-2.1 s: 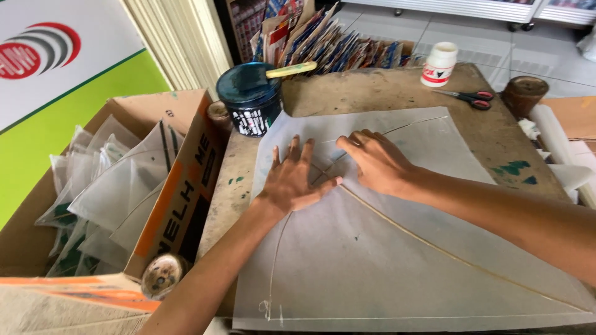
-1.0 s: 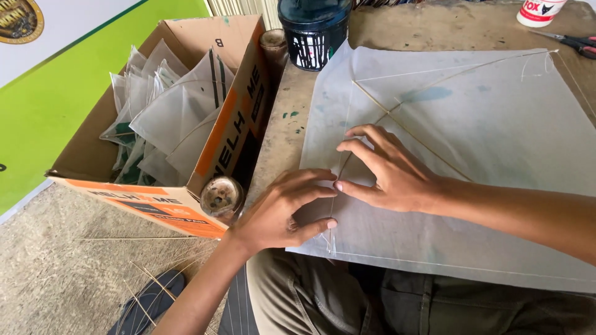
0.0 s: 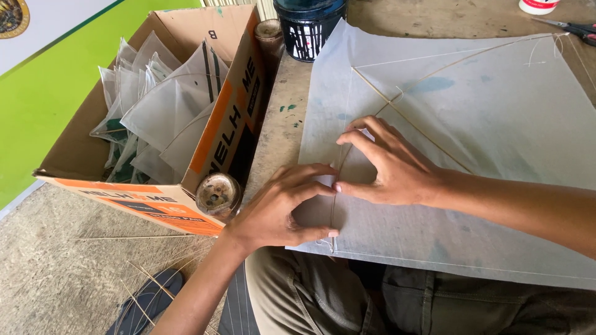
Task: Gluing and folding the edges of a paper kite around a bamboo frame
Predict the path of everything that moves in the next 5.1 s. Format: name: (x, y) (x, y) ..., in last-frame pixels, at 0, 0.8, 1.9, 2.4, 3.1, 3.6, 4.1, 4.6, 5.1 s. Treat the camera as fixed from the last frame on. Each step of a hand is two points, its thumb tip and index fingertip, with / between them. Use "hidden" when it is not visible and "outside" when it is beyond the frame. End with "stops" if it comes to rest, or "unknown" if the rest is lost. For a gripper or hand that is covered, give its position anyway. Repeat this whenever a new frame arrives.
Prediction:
left hand: (333, 233)/(337, 198) (334, 232)/(329, 209) (334, 240)/(327, 209) (334, 234)/(324, 209) (323, 222)/(331, 190) (326, 217)/(339, 191) (330, 231)/(340, 191) stops
right hand: (343, 184)/(338, 144) (343, 187)/(338, 145) (343, 187)/(339, 146) (344, 186)/(339, 145) (348, 169)/(339, 140) (373, 150)/(365, 130) (380, 142)/(373, 122) (370, 158)/(365, 138) (367, 163)/(360, 143)

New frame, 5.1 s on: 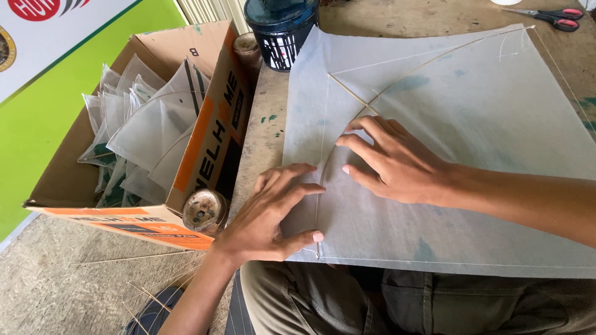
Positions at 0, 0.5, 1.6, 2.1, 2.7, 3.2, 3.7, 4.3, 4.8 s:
translucent paper kite with bamboo frame: (433, 151) (433, 150) (423, 174) (419, 167) (416, 163) stops
left hand: (320, 237)/(325, 193) (317, 232)/(325, 190) (407, 93)/(404, 63) (456, 90)/(460, 61) (464, 85)/(464, 64) (466, 81)/(467, 67) (475, 80)/(480, 66) (471, 82)/(478, 66) (470, 83)/(483, 64)
right hand: (349, 165)/(341, 146) (348, 168)/(340, 147) (522, 50)/(508, 21) (537, 57)/(510, 30) (535, 57)/(511, 35) (535, 60)/(512, 32) (531, 68)/(510, 33) (529, 65)/(512, 28) (534, 62)/(513, 26)

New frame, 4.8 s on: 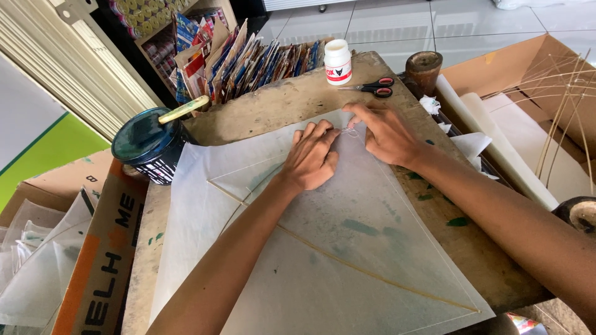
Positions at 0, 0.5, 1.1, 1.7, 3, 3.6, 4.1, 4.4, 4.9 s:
left hand: (330, 154)/(338, 134) (326, 155)/(338, 136) (327, 155)/(338, 135) (325, 156)/(339, 134) (265, 149)/(266, 157) (247, 172)/(251, 170) (234, 164)/(234, 162) (236, 164)/(228, 177) (227, 153)/(220, 153)
right hand: (371, 126)/(341, 105) (372, 121)/(345, 100) (372, 125)/(344, 104) (371, 126)/(343, 103) (363, 117)/(357, 105) stops

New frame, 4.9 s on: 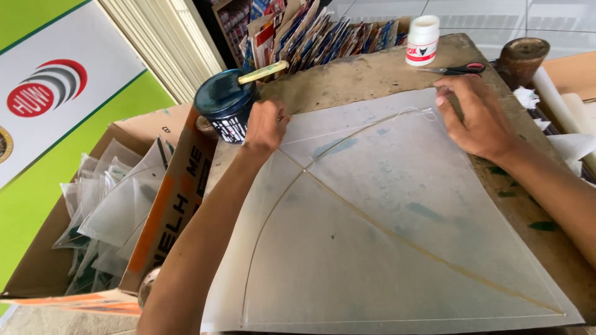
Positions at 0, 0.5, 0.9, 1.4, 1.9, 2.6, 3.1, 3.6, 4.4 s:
translucent paper kite with bamboo frame: (365, 212) (358, 216) (355, 213) (354, 213) (346, 216) (322, 231) (308, 235) (303, 226) (306, 219)
scissors with red and black handles: (456, 70) (456, 70) (456, 70) (456, 70) (456, 70) (456, 70) (456, 70) (448, 74) (443, 70)
left hand: (287, 119)/(281, 118) (320, 95)/(316, 99) (354, 107)/(354, 104) (379, 125)/(379, 124) (386, 130)/(386, 129) (386, 158)/(390, 159) (374, 178)/(378, 180) (331, 142)/(296, 127) (345, 147)/(334, 131)
right hand: (440, 101)/(439, 84) (437, 100)/(433, 84) (437, 101)/(428, 85) (444, 106)/(431, 88) (450, 104)/(436, 89) (414, 148)/(402, 124) (439, 109)/(435, 90) (467, 77)/(468, 61) (456, 84)/(457, 63)

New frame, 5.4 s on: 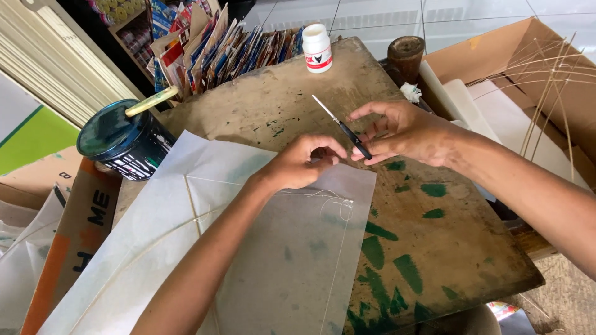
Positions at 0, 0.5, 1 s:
left hand: (334, 162)/(345, 159) (337, 159)/(343, 159) (332, 156)/(330, 163)

